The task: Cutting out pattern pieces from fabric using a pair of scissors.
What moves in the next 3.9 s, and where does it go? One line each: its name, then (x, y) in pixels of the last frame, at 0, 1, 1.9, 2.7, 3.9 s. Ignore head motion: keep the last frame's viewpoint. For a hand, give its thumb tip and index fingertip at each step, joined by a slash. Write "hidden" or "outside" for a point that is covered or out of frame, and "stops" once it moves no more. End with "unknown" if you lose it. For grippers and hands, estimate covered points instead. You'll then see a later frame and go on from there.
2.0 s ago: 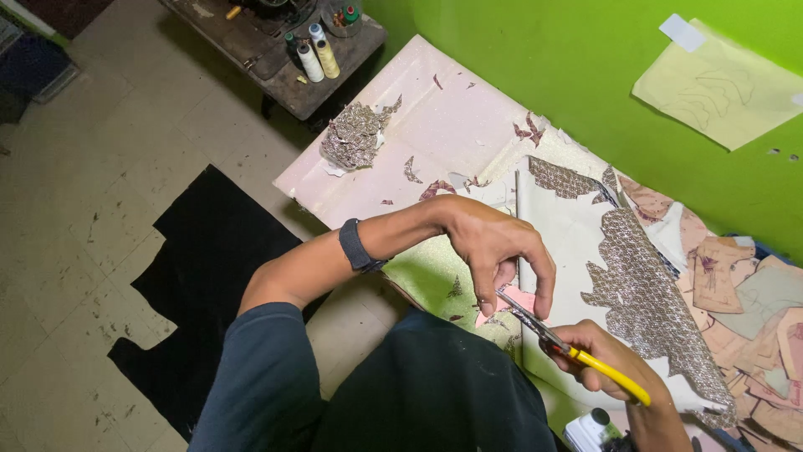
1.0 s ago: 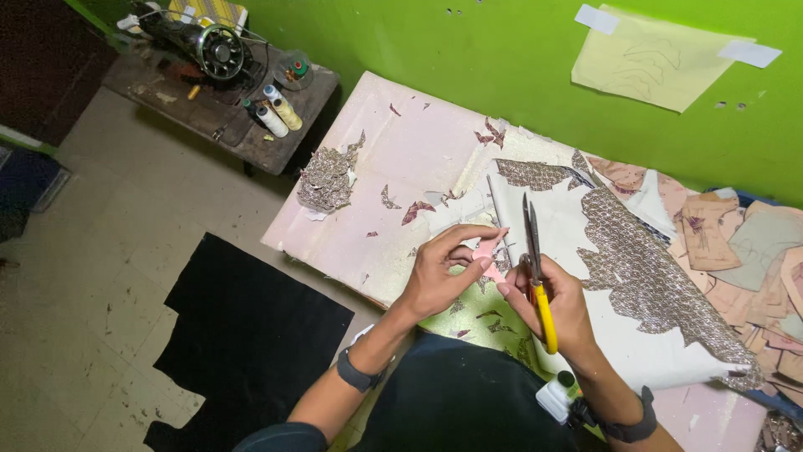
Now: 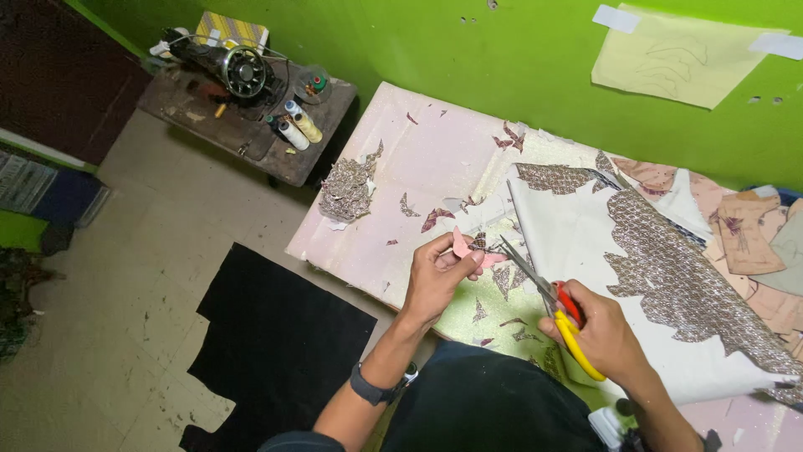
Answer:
scissors with red and yellow handles: (552, 299) (589, 281) (566, 294) (553, 303) (555, 330)
small pink pattern template: (472, 251) (470, 272) (477, 273) (459, 260) (447, 257)
small glittery fabric cutout: (481, 244) (569, 268) (515, 274) (497, 260) (483, 255)
left hand: (480, 256)/(477, 252) (475, 271)/(495, 266) (506, 279)/(505, 272) (486, 259)/(481, 253) (478, 263)/(470, 255)
right hand: (538, 322)/(562, 306) (543, 286)/(562, 287) (530, 295)/(540, 281) (536, 318)/(560, 301) (542, 350)/(562, 323)

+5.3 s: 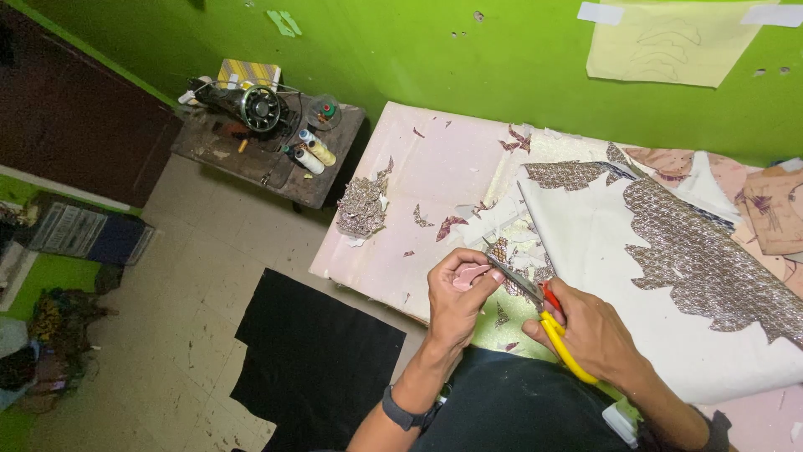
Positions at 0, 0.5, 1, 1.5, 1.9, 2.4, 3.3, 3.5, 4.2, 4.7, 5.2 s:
scissors with red and yellow handles: (542, 305) (538, 306) (538, 291) (583, 281) (611, 323) (615, 329) (628, 317) stops
small pink pattern template: (468, 275) (471, 274) (471, 271) (459, 275) (454, 295) (472, 294) (350, 252) (344, 243) (322, 215) (366, 218) (422, 273)
small glittery fabric cutout: (502, 266) (506, 264) (510, 266) (482, 259) (478, 287) (498, 286) (371, 247) (358, 237) (323, 205) hidden hidden
left hand: (500, 274)/(492, 264) (503, 269)/(492, 263) (503, 263)/(492, 257) (480, 271)/(475, 258) (473, 286)/(470, 283) (493, 290)/(489, 287) (361, 247)/(360, 251) (354, 242)/(354, 247) (326, 205)/(331, 203) (360, 210)/(366, 204) (414, 266)/(419, 264)
right hand: (521, 324)/(549, 301) (518, 318)/(546, 307) (521, 310)/(539, 310) (569, 293)/(600, 287) (610, 335)/(631, 330) (567, 313)/(572, 301) (382, 242)/(382, 241) (364, 232)/(366, 235) (316, 213)/(327, 217) (375, 219)/(375, 218) (436, 273)/(441, 268)

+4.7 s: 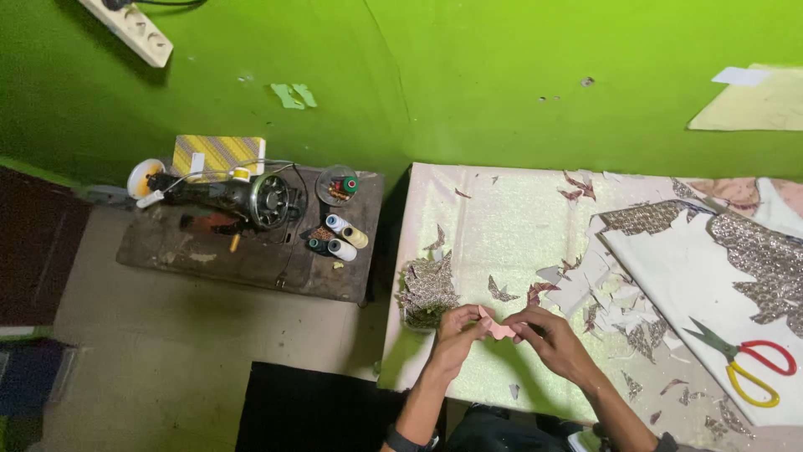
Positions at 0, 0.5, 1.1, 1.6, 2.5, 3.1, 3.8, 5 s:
scissors with red and yellow handles: (733, 354) (733, 354) (733, 354) (733, 354) (713, 351) (779, 377) outside outside
small pink pattern template: (497, 328) (603, 392) outside outside outside (801, 366) outside outside
large glittery fabric sheet with white backing: (715, 276) (715, 276) (715, 276) (715, 276) (715, 276) (715, 276) (718, 303) (716, 302)
left hand: (489, 320)/(491, 309) (592, 385)/(591, 379) outside outside outside/(799, 355) (781, 354)/(777, 349) outside/(799, 327) outside
right hand: (514, 328)/(504, 323) (628, 392)/(622, 380) outside outside (782, 384)/(782, 362) outside outside outside

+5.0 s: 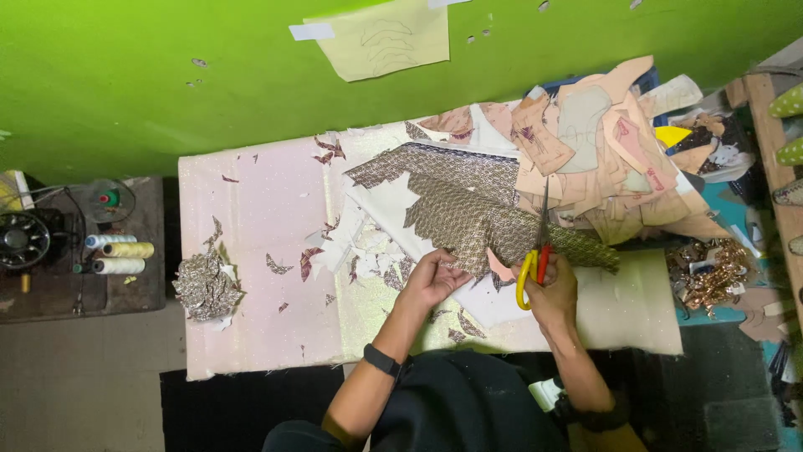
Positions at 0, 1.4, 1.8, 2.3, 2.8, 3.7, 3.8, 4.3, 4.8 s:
scissors with red and yellow handles: (540, 251) (503, 287) (492, 286) (503, 277) (497, 276) (502, 272) stops
small pink pattern template: (499, 266) (479, 323) (476, 323) (479, 309) stops
large glittery fabric sheet with white backing: (467, 216) (451, 230) stops
left hand: (452, 257)/(447, 257) (471, 326)/(483, 298) (476, 334)/(487, 301) (478, 326)/(484, 289) (480, 316)/(483, 288) (478, 315)/(476, 288) stops
right hand: (515, 270)/(532, 258) (503, 317)/(519, 286) (496, 313)/(512, 278) (501, 305)/(518, 278) (497, 307)/(515, 278) (498, 302)/(515, 275) (499, 301)/(516, 276) stops

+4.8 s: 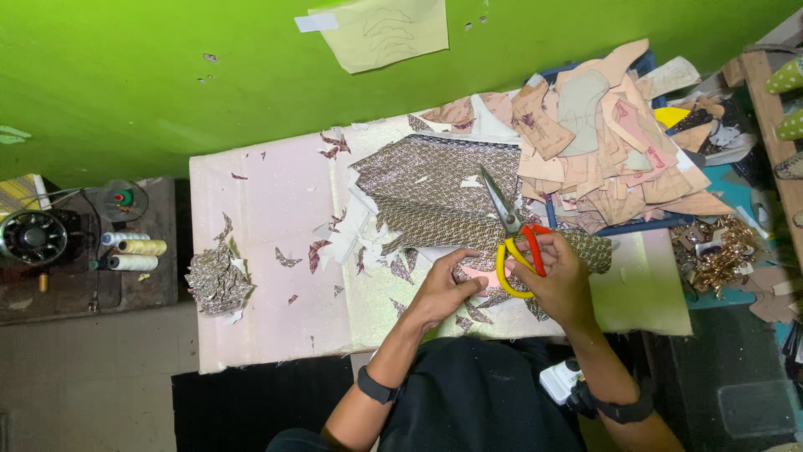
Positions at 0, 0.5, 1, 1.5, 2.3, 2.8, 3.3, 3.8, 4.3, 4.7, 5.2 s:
scissors with red and yellow handles: (513, 232) (546, 248) (543, 252) (533, 250) (534, 298) (512, 271) (510, 265) (505, 266) (504, 257) stops
small pink pattern template: (483, 275) (481, 265) (481, 266) (481, 262) (473, 185) (474, 185) (470, 186) (479, 190) (483, 196) stops
large glittery fabric sheet with white backing: (453, 207) (454, 205) (453, 205) (454, 204) (441, 183) stops
left hand: (486, 283)/(482, 257) (479, 275)/(471, 247) (476, 275)/(471, 249) (477, 275)/(469, 246) (477, 198)/(456, 173) (477, 199)/(459, 176) (474, 201)/(454, 181) (482, 200)/(461, 182) (485, 209)/(468, 191) (482, 210)/(467, 197) (480, 215)/(472, 201)
right hand: (508, 263)/(525, 242) (519, 264)/(544, 255) (520, 268)/(541, 259) (514, 267)/(531, 256) (541, 300)/(522, 318) (521, 276)/(499, 295) (519, 268)/(498, 291) (512, 267)/(489, 294) (508, 256)/(489, 289) (509, 259)/(493, 284) (511, 262)/(499, 290)

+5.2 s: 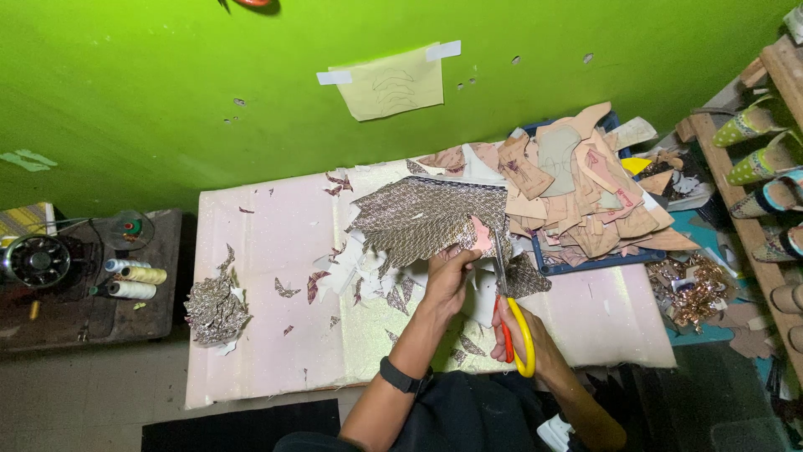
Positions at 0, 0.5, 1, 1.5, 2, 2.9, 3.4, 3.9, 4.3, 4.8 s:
scissors with red and yellow handles: (504, 295) (505, 296) (506, 299) (502, 299) (504, 296) (505, 295) (508, 297) (510, 299) (518, 298) (521, 301)
small pink pattern template: (482, 237) (480, 238) (481, 239) (481, 238) (489, 240) (488, 240) (485, 237) (486, 238) (494, 246) (494, 249)
left hand: (478, 253)/(470, 241) (477, 256)/(477, 247) (480, 257)/(480, 242) (483, 255)/(484, 243) (488, 259)/(488, 243) (489, 258)/(490, 243) (487, 256)/(488, 243) (484, 257)/(484, 241) (489, 265)/(491, 250) (485, 268)/(488, 251)
right hand: (507, 297)/(496, 325) (507, 297)/(497, 325) (508, 301)/(496, 328) (505, 302)/(491, 326) (511, 299)/(487, 320) (515, 300)/(491, 320) (516, 300)/(498, 327) (514, 304)/(503, 331) (524, 301)/(508, 329) (527, 307)/(516, 334)

